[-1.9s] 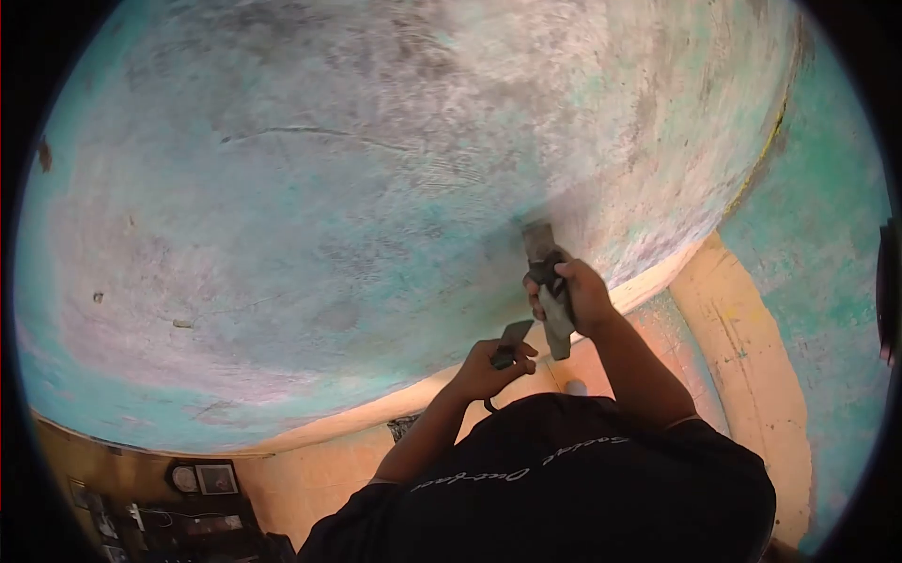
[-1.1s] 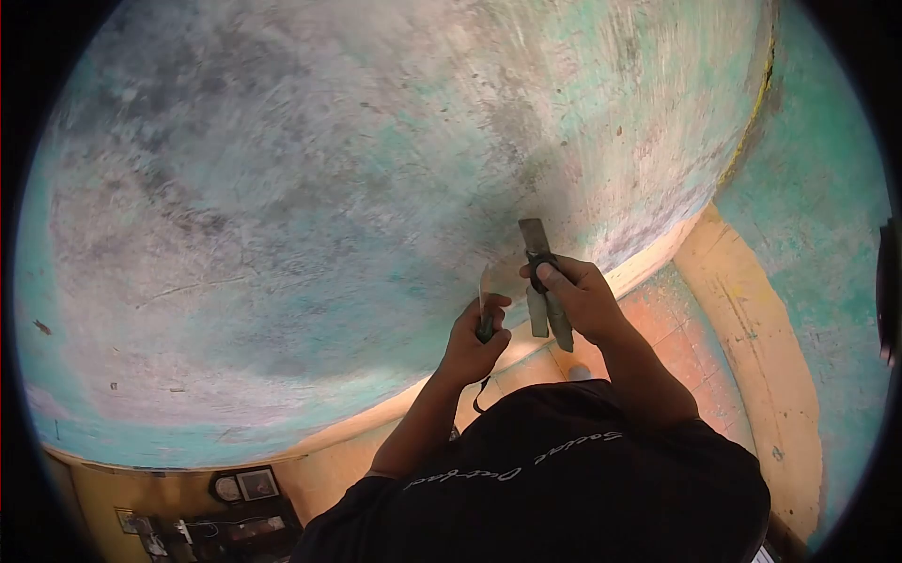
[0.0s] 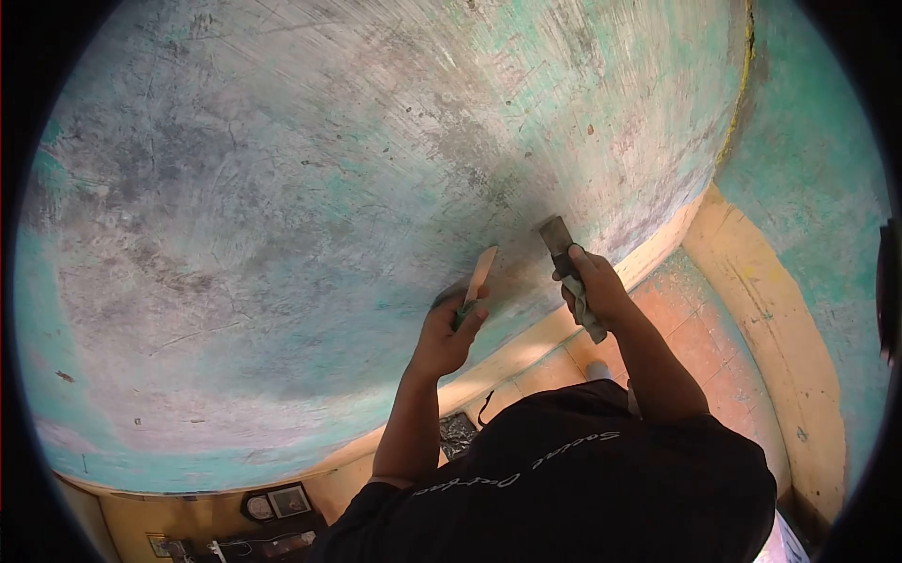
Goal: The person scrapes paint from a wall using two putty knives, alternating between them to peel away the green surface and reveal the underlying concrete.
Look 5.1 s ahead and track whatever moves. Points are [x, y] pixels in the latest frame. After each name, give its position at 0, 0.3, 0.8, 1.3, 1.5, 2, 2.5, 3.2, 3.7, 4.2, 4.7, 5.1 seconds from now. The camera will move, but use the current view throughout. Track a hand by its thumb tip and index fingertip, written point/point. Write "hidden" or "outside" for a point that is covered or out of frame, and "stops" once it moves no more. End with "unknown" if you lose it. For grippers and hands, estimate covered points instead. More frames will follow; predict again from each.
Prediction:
green-handled putty knife: [472, 289] [481, 271] [482, 252] [479, 254] [473, 247] [491, 238] [501, 241] [509, 242] [503, 240] [508, 252] [484, 245] [522, 237]
black-handled putty knife with gray sandpaper: [567, 266] [565, 240] [572, 230] [558, 248] [571, 257] [588, 238] [591, 237] [564, 217] [562, 235] [570, 250] [552, 247] [559, 211]
left hand: [481, 309]/[482, 294] [486, 294]/[483, 276] [484, 275]/[474, 274] [483, 275]/[475, 287] [480, 272]/[473, 285] [499, 262]/[491, 274] [507, 259]/[499, 267] [514, 260]/[506, 273] [508, 260]/[501, 270] [515, 271]/[511, 280] [488, 269]/[494, 273] [526, 260]/[523, 272]
right hand: [572, 242]/[557, 276] [573, 216]/[553, 248] [576, 213]/[565, 233] [557, 240]/[549, 257] [572, 247]/[563, 269] [587, 224]/[582, 254] [589, 227]/[585, 256] [564, 210]/[560, 243] [561, 229]/[563, 257] [571, 239]/[571, 273] [550, 237]/[557, 271] [564, 199]/[571, 232]

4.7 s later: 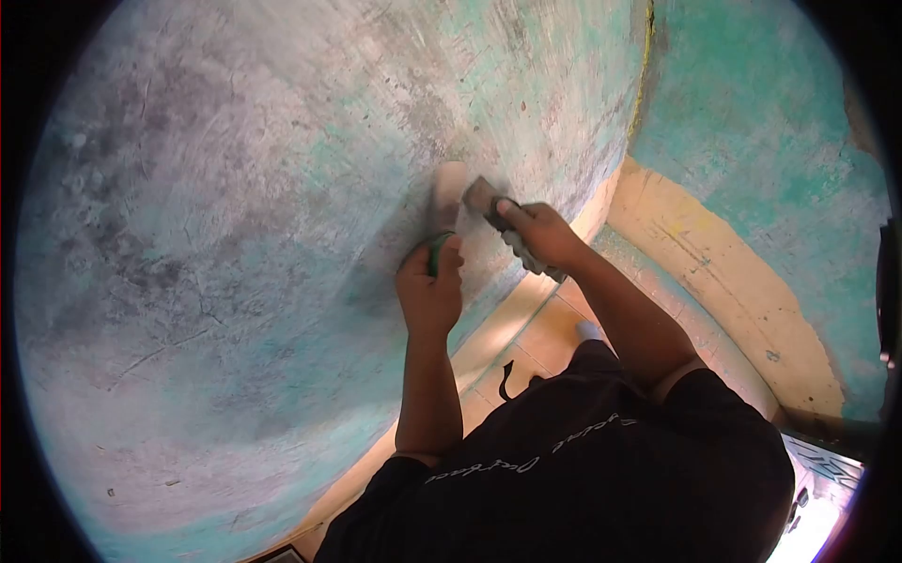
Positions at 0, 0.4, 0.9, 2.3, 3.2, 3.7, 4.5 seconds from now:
green-handled putty knife: [443, 222] [474, 212] [477, 205] [482, 213] [483, 206] [485, 206] [479, 195]
black-handled putty knife with gray sandpaper: [503, 217] [506, 179] [518, 166] [520, 160] [515, 173] [514, 164] [541, 180]
left hand: [451, 243]/[455, 249] [482, 231]/[480, 246] [484, 222]/[483, 234] [490, 231]/[485, 249] [493, 217]/[494, 231] [493, 219]/[488, 226] [490, 214]/[487, 225]
right hand: [501, 206]/[511, 240] [510, 166]/[519, 198] [520, 155]/[524, 185] [521, 153]/[522, 190] [519, 167]/[529, 193] [519, 158]/[531, 189] [539, 173]/[548, 203]

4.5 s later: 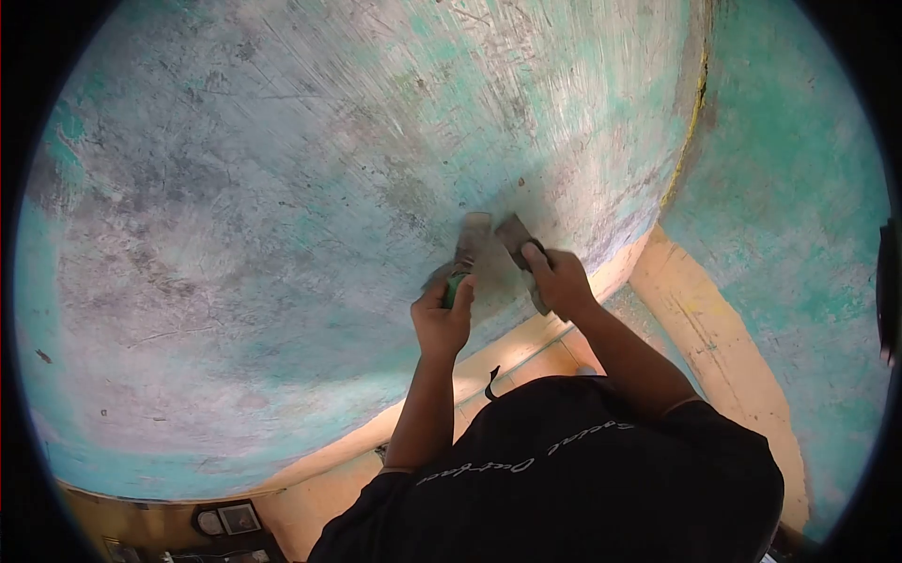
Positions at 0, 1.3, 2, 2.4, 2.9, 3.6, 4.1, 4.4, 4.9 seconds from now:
green-handled putty knife: [465, 258] [455, 253] [479, 269] [450, 258] [459, 261] [485, 274] [486, 278] [470, 263] [469, 265]
black-handled putty knife with gray sandpaper: [528, 255] [525, 263] [526, 256] [532, 280] [532, 276] [511, 250] [518, 254] [535, 281] [527, 279]
left hand: [470, 278]/[467, 286] [460, 274]/[459, 276] [484, 288]/[480, 292] [456, 279]/[456, 278] [462, 281]/[462, 284] [491, 287]/[489, 289] [492, 288]/[491, 289] [470, 283]/[473, 286] [470, 285]/[473, 289]
right hand: [525, 249]/[532, 277] [522, 257]/[537, 281] [524, 249]/[533, 280] [529, 271]/[537, 294] [530, 268]/[538, 294] [509, 246]/[520, 272] [517, 249]/[527, 276] [531, 275]/[540, 300] [523, 272]/[536, 295]

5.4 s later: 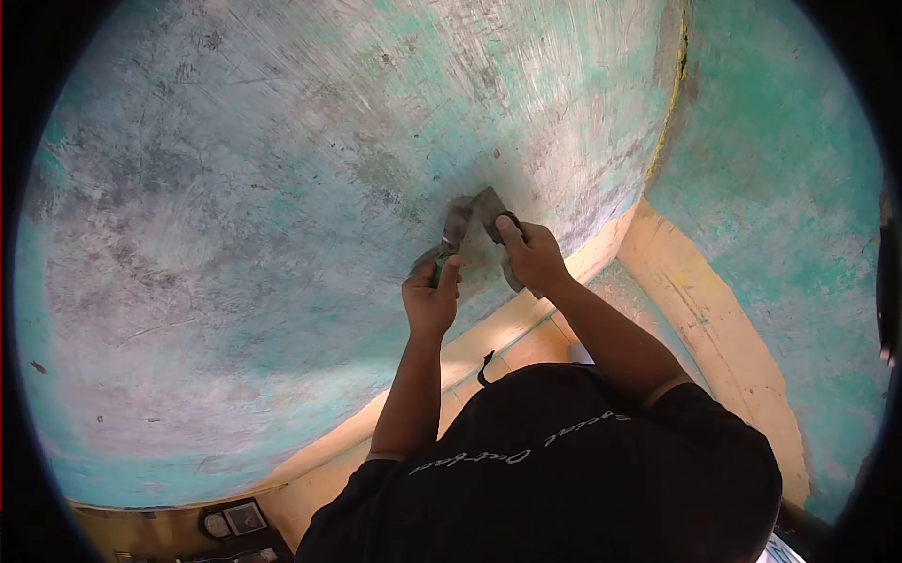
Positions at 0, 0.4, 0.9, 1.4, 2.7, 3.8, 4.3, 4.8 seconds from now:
black-handled putty knife with gray sandpaper: [506, 228] [508, 230] [503, 224] [495, 230] [509, 242] [500, 231] [499, 244] [511, 245]
left hand: [455, 260]/[457, 269] [449, 260]/[452, 265] [449, 261]/[450, 259] [445, 256]/[450, 274] [444, 251]/[446, 251] [445, 260]/[441, 265] stops
right hand: [497, 220]/[504, 251] [499, 222]/[507, 250] [498, 217]/[506, 247] [488, 223]/[495, 251] [505, 233]/[515, 260] [493, 224]/[508, 247] [493, 239]/[508, 263] [504, 239]/[518, 264]

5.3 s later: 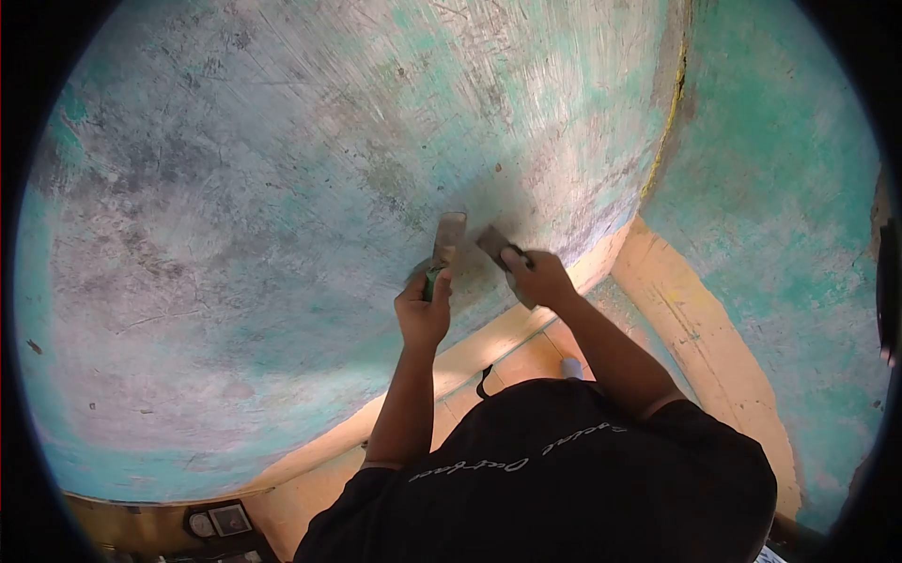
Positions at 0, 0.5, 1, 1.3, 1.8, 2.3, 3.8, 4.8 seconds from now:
green-handled putty knife: [443, 255] [425, 267] [419, 272] [423, 274] [422, 274] [421, 274] [391, 273] [395, 274]
black-handled putty knife with gray sandpaper: [509, 259] [509, 248] [497, 255] [498, 238] [502, 242] [501, 238] [497, 230] [497, 229]
left hand: [446, 273]/[443, 280] [426, 283]/[443, 287] [419, 287]/[435, 290] [428, 289]/[442, 293] [426, 289]/[438, 295] [424, 289]/[437, 295] [400, 289]/[403, 286] [403, 290]/[403, 282]
right hand: [505, 255]/[517, 273] [500, 253]/[520, 254] [489, 257]/[512, 259] [488, 236]/[503, 249] [495, 243]/[515, 249] [493, 240]/[511, 238] [498, 228]/[495, 242] [499, 228]/[493, 242]

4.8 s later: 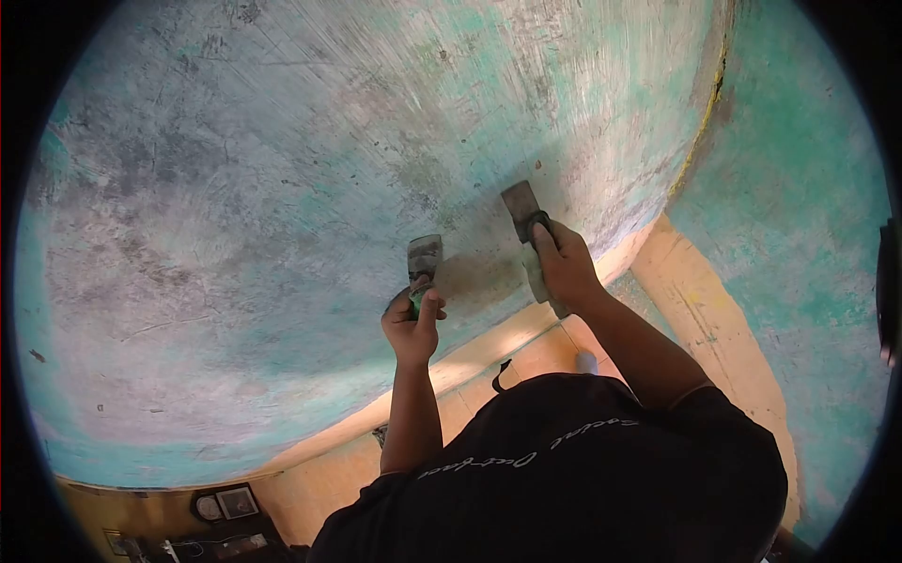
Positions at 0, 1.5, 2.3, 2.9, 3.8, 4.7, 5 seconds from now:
green-handled putty knife: [421, 273] [495, 259] [493, 235] [501, 233] stops
black-handled putty knife with gray sandpaper: [533, 229] [585, 259] [599, 239] [591, 240] [571, 229] [564, 226] [568, 267]
left hand: [431, 290]/[430, 281] [512, 277]/[508, 277] [496, 245]/[501, 243] [512, 239]/[509, 246] stops
right hand: [536, 229]/[527, 242] [600, 247]/[579, 245] [602, 243]/[587, 237] [591, 243]/[586, 255] [569, 229]/[560, 243] [558, 221]/[557, 248] [557, 262]/[560, 282]

